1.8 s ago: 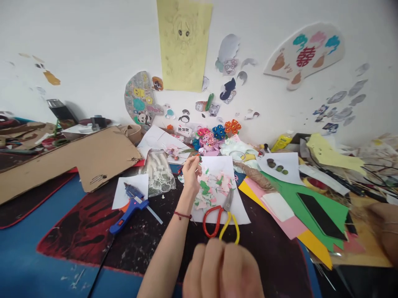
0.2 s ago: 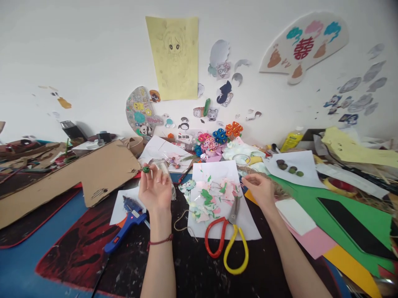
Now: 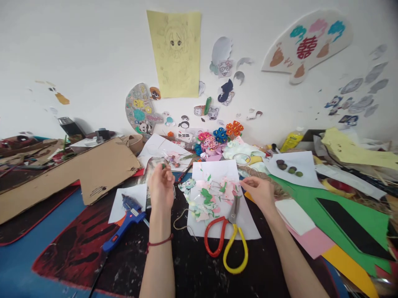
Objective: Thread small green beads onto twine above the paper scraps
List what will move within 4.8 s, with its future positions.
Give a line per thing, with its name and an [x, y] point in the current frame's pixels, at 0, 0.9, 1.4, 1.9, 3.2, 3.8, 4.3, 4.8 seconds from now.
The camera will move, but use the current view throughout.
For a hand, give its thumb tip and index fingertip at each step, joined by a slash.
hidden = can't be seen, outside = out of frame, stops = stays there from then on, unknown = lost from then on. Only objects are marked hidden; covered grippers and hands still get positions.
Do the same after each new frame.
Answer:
left hand: [163, 163]/[167, 166] [193, 184]/[194, 190] [198, 187]/[199, 194] [200, 192]/[202, 196] [201, 191]/[201, 196] [188, 173]/[190, 173] [190, 172]/[192, 172] [194, 172]/[197, 174]
right hand: [242, 182]/[243, 183] [241, 175]/[240, 170] [235, 170]/[233, 172] [231, 185]/[222, 185] [234, 180]/[226, 177] [245, 173]/[239, 171] [243, 186]/[244, 183] [246, 181]/[245, 184]

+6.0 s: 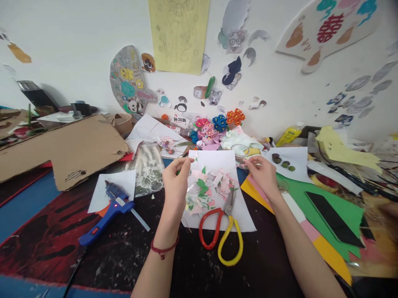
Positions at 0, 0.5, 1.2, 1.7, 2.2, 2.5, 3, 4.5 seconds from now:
small green bead: [178, 171] hidden hidden hidden [29, 115] [66, 118] [84, 118] [96, 117]
green and white patterned cutout: [181, 175] [181, 175] [181, 175] [181, 175] [181, 175] [181, 175] [179, 172] [136, 169]
left hand: [191, 160]/[194, 163] [176, 135]/[179, 136] unknown
right hand: [244, 161]/[244, 162] [240, 164]/[237, 162] [189, 191]/[186, 191] [153, 199]/[156, 205] [180, 177]/[181, 181] [192, 172]/[191, 171] [183, 172]/[183, 167] [196, 168]/[196, 172]

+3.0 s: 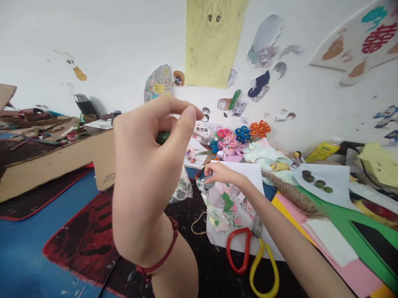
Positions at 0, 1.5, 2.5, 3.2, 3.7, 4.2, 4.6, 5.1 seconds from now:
small green bead: [163, 137] [166, 135] [177, 136] [176, 135] [213, 131] [244, 148] hidden hidden
short piece of twine: [198, 224] [198, 224] [198, 224] [215, 202] [244, 169] [269, 146] [263, 147] [264, 147]
green and white patterned cutout: [205, 182] [182, 180] stops
left hand: [196, 112]/[204, 121] [197, 119]/[204, 125] [205, 119]/[209, 130] [205, 118]/[210, 131] [233, 128]/[234, 139] [270, 151]/[265, 153] [262, 144]/[256, 157] [261, 147]/[249, 160]
right hand: [207, 183]/[207, 177] [221, 180]/[221, 184] [214, 191]/[215, 187] [225, 191]/[225, 195] [256, 160]/[253, 157] [279, 141]/[276, 137] [268, 151]/[263, 149] [270, 148]/[265, 156]

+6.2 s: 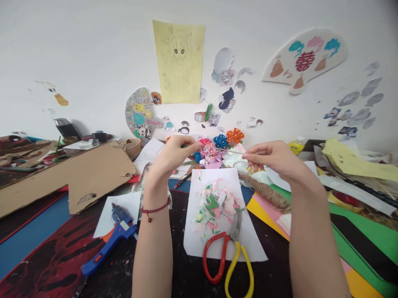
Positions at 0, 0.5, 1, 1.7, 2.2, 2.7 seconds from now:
short piece of twine: [224, 150] [225, 148] [233, 154] [236, 163] [220, 172] [215, 177]
left hand: [202, 145]/[200, 155] [197, 148]/[189, 160] [191, 185]/[189, 184] [169, 137]/[169, 142] unknown
right hand: [242, 156]/[244, 160] [250, 150]/[257, 160] [253, 152]/[257, 155] [253, 153]/[254, 155] [237, 160]/[237, 163] [229, 170]/[225, 172]

